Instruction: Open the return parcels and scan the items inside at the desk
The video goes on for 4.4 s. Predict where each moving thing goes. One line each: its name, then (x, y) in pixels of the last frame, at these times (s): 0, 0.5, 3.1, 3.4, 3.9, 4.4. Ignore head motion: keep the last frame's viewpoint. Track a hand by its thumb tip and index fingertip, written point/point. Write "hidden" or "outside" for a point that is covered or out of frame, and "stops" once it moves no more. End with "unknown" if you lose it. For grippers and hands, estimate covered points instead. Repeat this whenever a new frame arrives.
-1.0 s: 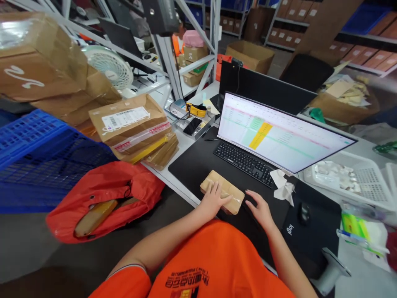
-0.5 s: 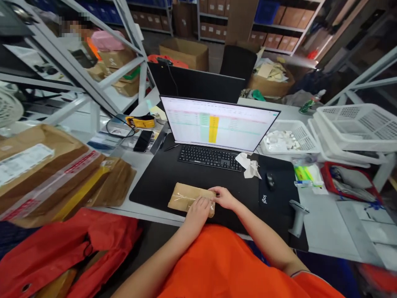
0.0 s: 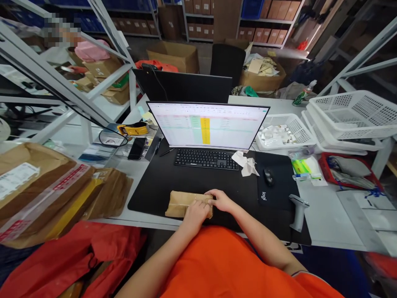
small brown cardboard parcel with clear tape: (189, 205) (188, 206) (186, 218) stops
left hand: (206, 208)/(206, 211) (204, 215)/(207, 210) (187, 231)/(178, 216) (185, 233)/(184, 215) (182, 231)/(180, 214) (184, 230)/(182, 212)
right hand: (209, 202)/(204, 196) (210, 202)/(202, 193) (209, 210)/(208, 206) (233, 200)/(236, 192) (229, 202)/(228, 202) (201, 208)/(199, 208)

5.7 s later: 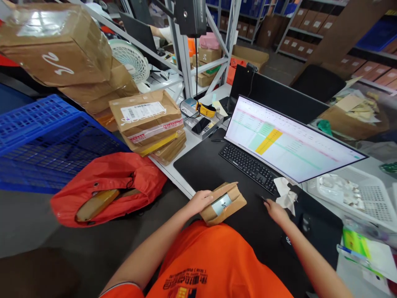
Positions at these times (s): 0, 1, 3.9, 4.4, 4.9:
small brown cardboard parcel with clear tape: (223, 204) (219, 196) (217, 196) (210, 198) (200, 174)
white sbeauty product packet: (221, 204) (220, 197) (213, 198) (233, 193) (255, 189)
left hand: (214, 196)/(213, 201) (217, 198)/(222, 187) unknown
right hand: (263, 202)/(265, 201) (236, 197)/(233, 199) (232, 200)/(216, 189) unknown

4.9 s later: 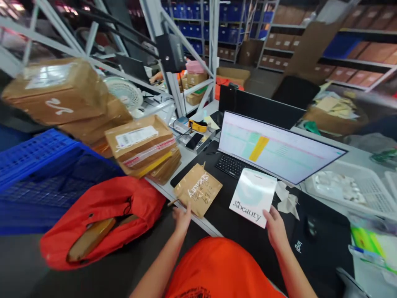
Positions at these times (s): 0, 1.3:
white sbeauty product packet: (253, 197) (241, 200)
left hand: (190, 201)/(179, 203) (236, 198)/(225, 189)
right hand: (265, 210)/(264, 204) (332, 274)/(340, 285)

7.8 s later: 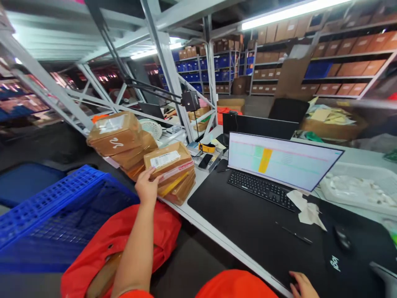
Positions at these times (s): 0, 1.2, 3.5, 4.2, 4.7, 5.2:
gray handheld barcode scanner: (386, 278) (386, 278) (279, 223) (341, 256) (389, 281) (389, 281)
cardboard parcel with red and white tape: (167, 162) (231, 216) (244, 219) (255, 229) (250, 223) (250, 222)
left hand: (161, 172)/(155, 168) (222, 219)/(213, 215) (239, 221)/(228, 208) (254, 241)/(260, 222) (247, 233)/(252, 225) (243, 231)/(251, 223)

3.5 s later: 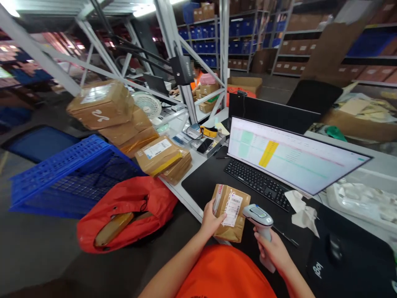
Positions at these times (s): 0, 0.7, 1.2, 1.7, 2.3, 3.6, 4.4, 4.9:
slim black utility knife: (285, 237) (285, 237) (285, 237) (285, 237) (285, 237) (226, 211) (279, 212) (242, 201)
gray handheld barcode scanner: (262, 229) (326, 278) outside stops
cardboard parcel with red and white tape: (230, 213) (238, 226) (236, 218) (236, 216) (237, 219) (233, 222) (239, 221) (240, 226)
left hand: (224, 214)/(216, 198) (234, 237)/(245, 220) (230, 226)/(237, 220) (227, 224)/(236, 217) (228, 225)/(234, 218) (227, 227)/(229, 227) (233, 222)/(236, 218) (233, 224)/(235, 225)

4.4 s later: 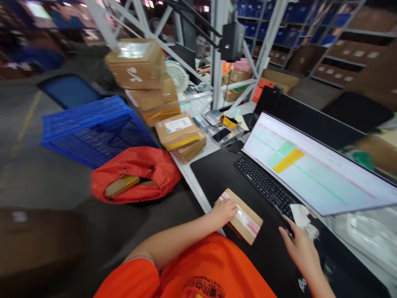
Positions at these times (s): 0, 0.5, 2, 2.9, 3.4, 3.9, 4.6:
slim black utility knife: (283, 219) (246, 198) (269, 236) (286, 222) stops
cardboard parcel with red and white tape: (239, 215) (239, 220) (234, 219) (227, 218) (228, 223) (225, 220) (222, 217)
pale blue-white product packet: hidden hidden (235, 219) (226, 216) (222, 221) (227, 215) (222, 218)
left hand: (234, 214)/(237, 212) (232, 216)/(235, 218) (245, 219)/(241, 207) (232, 207)/(229, 202) (235, 211)/(234, 211) (235, 207)/(230, 210) (229, 199)/(223, 205)
right hand: (278, 225)/(280, 215) (241, 203)/(246, 201) (287, 248)/(274, 231) (296, 238)/(291, 223) (225, 223)/(218, 215) (229, 226)/(222, 218) (273, 234)/(270, 223)

